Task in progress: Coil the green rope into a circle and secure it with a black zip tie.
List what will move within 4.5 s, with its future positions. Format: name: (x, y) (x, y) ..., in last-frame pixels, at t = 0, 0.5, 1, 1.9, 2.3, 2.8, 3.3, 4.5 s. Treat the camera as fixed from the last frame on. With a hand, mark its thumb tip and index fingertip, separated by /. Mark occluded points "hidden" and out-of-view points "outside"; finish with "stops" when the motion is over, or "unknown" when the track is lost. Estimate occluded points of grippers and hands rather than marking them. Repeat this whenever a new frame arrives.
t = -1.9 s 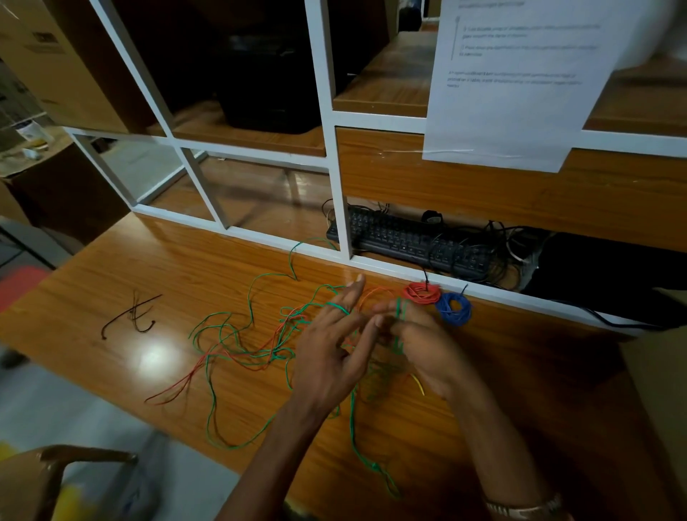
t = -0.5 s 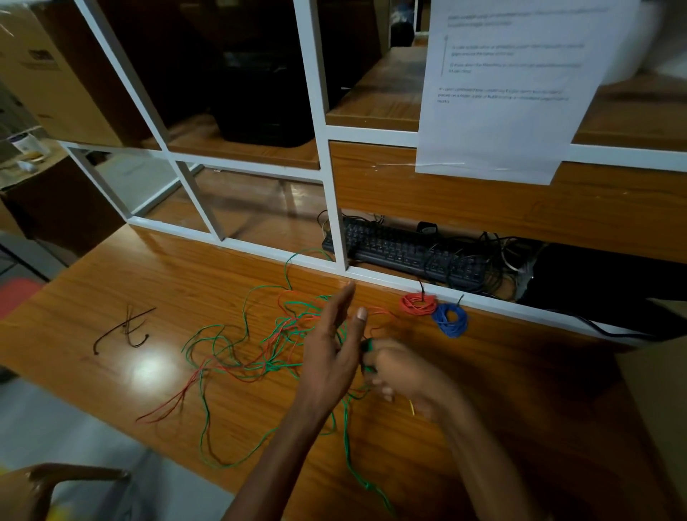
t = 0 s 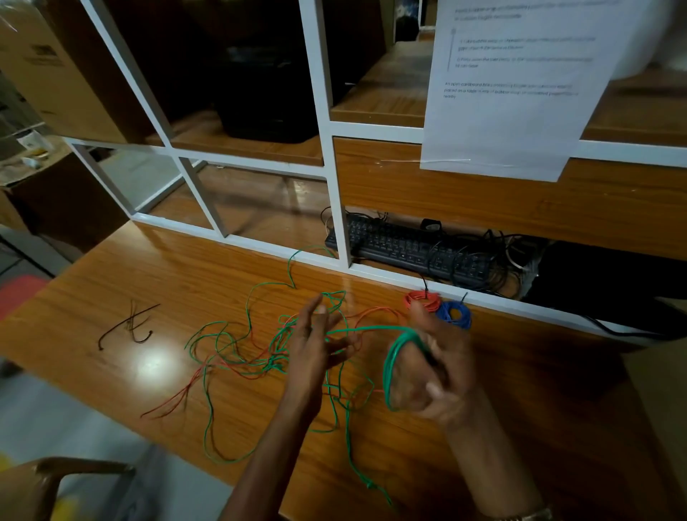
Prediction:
green rope: (343, 349) (356, 341) (344, 360) (345, 360) (340, 352) (341, 352) (348, 356) (386, 348)
loose red-orange string: (249, 360) (249, 360) (249, 360) (283, 349) (302, 346) (315, 345) (316, 350) (302, 339)
left hand: (324, 306)/(324, 294) (347, 311)/(313, 274) (338, 336)/(335, 354) (314, 307)/(315, 318) (297, 310)/(301, 329) (313, 322)/(316, 339) (325, 338)/(326, 353) (371, 336)/(371, 339)
right hand: (396, 303)/(418, 381) (378, 322)/(369, 323) (348, 348)/(363, 396) (361, 366)/(330, 383) (351, 356)/(381, 388) (370, 374)/(373, 404) (385, 357)/(383, 380) (406, 310)/(400, 343)

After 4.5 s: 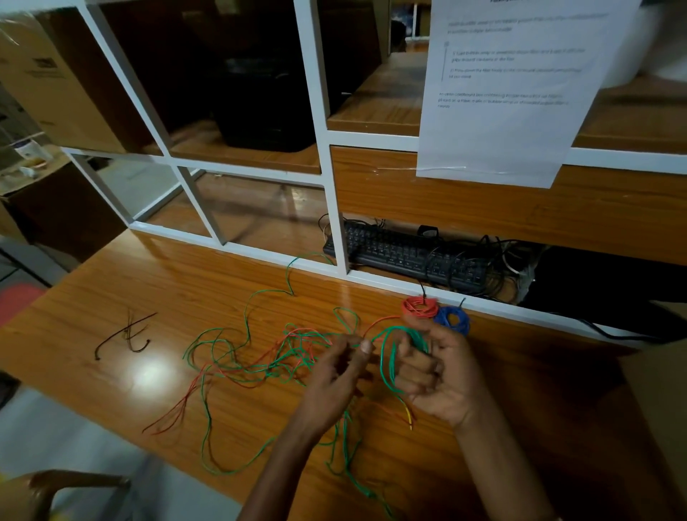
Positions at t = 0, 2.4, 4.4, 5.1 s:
green rope: (384, 354) (382, 356) (363, 327) (364, 375)
loose red-orange string: (301, 346) (286, 356) (291, 355) (288, 328)
left hand: (370, 343)/(370, 345) (321, 318)/(338, 314) (324, 326)/(326, 357) (341, 298)/(334, 274)
right hand: (404, 316)/(398, 349) (395, 316)/(368, 373) (459, 257)/(414, 250) (357, 326)/(343, 401)

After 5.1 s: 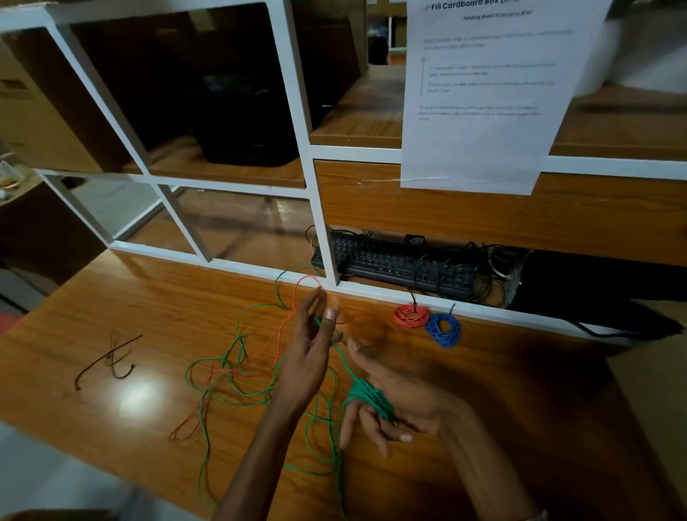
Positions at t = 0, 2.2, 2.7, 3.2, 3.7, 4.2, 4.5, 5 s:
green rope: (360, 392) (359, 344) (353, 342) (347, 341) (357, 367) (355, 383) (350, 382) (359, 382)
loose red-orange string: (279, 349) (287, 381) (283, 363) (279, 345) (313, 344) (301, 378) (298, 370) (298, 370)
left hand: (332, 314)/(324, 290) (329, 346)/(339, 361) unknown
right hand: (349, 343)/(339, 421) (488, 277)/(423, 269) unknown

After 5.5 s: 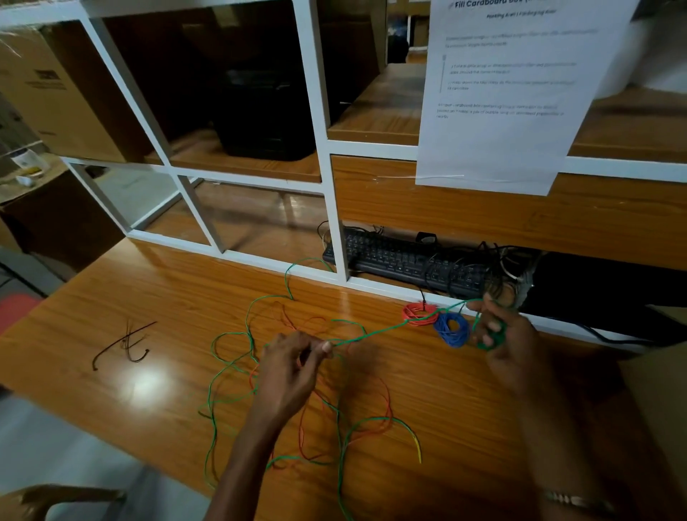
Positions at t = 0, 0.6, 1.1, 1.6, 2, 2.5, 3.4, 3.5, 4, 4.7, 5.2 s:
green rope: (360, 338) (344, 344) (352, 381) (365, 328) (373, 359) (354, 389) (356, 364) (355, 364) (334, 354) (359, 352) (359, 351)
loose red-orange string: (317, 387) (317, 394) (318, 393) (312, 391) (318, 401) (316, 398) (318, 393) (319, 393) (329, 365) (343, 364) (343, 363)
left hand: (323, 340)/(324, 356) (312, 338)/(310, 347) (316, 314)/(324, 345) (322, 326)/(324, 351) (355, 351)/(338, 384) (341, 338)/(308, 374) (343, 361)/(350, 356) (337, 366)/(344, 358) (270, 335)/(274, 342) (315, 334)/(305, 323) (355, 361)/(358, 340)
right hand: (485, 298)/(467, 306) (405, 317)/(387, 332) unknown

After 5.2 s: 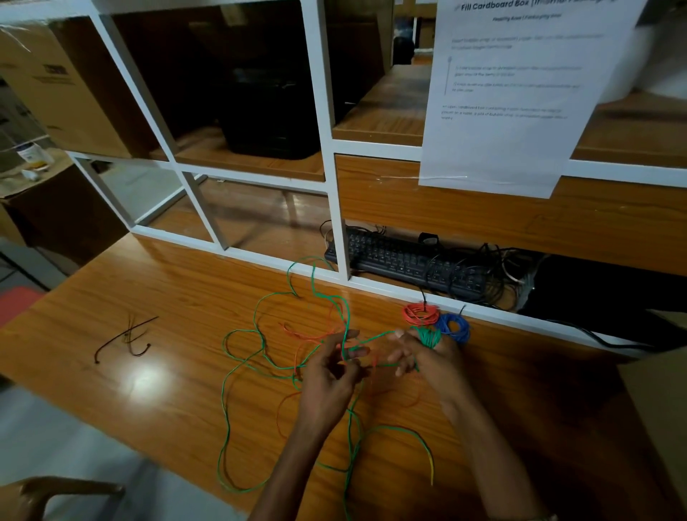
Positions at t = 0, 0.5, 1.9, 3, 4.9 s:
green rope: (360, 349) (357, 345) (363, 346) (365, 340) (380, 355)
loose red-orange string: (343, 360) (357, 364) (347, 364) (356, 370) (337, 379)
left hand: (355, 359)/(359, 338) (325, 359)/(291, 340) (332, 345)/(333, 349) (325, 355)/(313, 334) (326, 336)/(312, 317)
right hand: (398, 332)/(392, 339) (400, 327)/(390, 332) (378, 340)/(376, 350) (397, 338)/(393, 346) (391, 323)/(360, 370)

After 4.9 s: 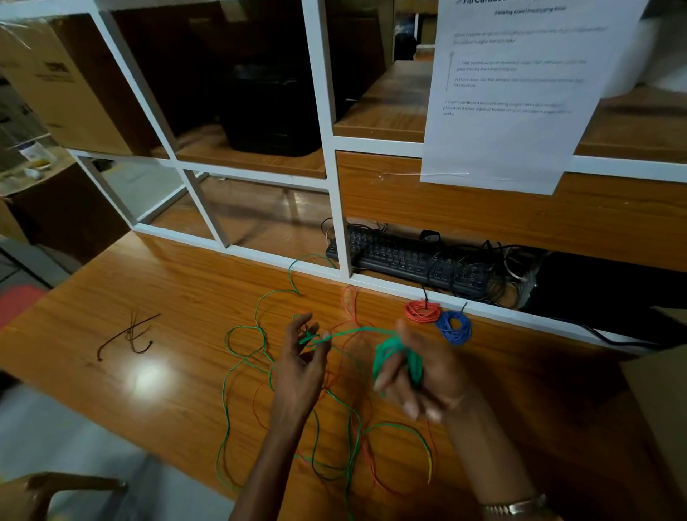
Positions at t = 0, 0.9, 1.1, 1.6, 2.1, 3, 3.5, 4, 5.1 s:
green rope: (381, 352) (371, 382) (378, 362) (370, 372) (374, 363) (364, 360) (365, 386) (360, 377) (353, 378)
loose red-orange string: (338, 376) (339, 396) (340, 395) (322, 387) (317, 398) (332, 400) (322, 394) stops
left hand: (328, 333)/(313, 314) (280, 318)/(273, 304) (334, 342)/(310, 315) (297, 317)/(298, 329) (296, 326)/(286, 323) (334, 338)/(339, 342) (295, 326)/(293, 329) (317, 330)/(319, 325) (300, 325)/(297, 318)
right hand: (393, 320)/(361, 367) (363, 401)/(385, 404) (361, 362)/(367, 375) (371, 345)/(366, 378) (380, 359)/(379, 372) (376, 366)/(378, 383) (373, 394)/(384, 418) (249, 496)/outside (345, 391)/(378, 428)

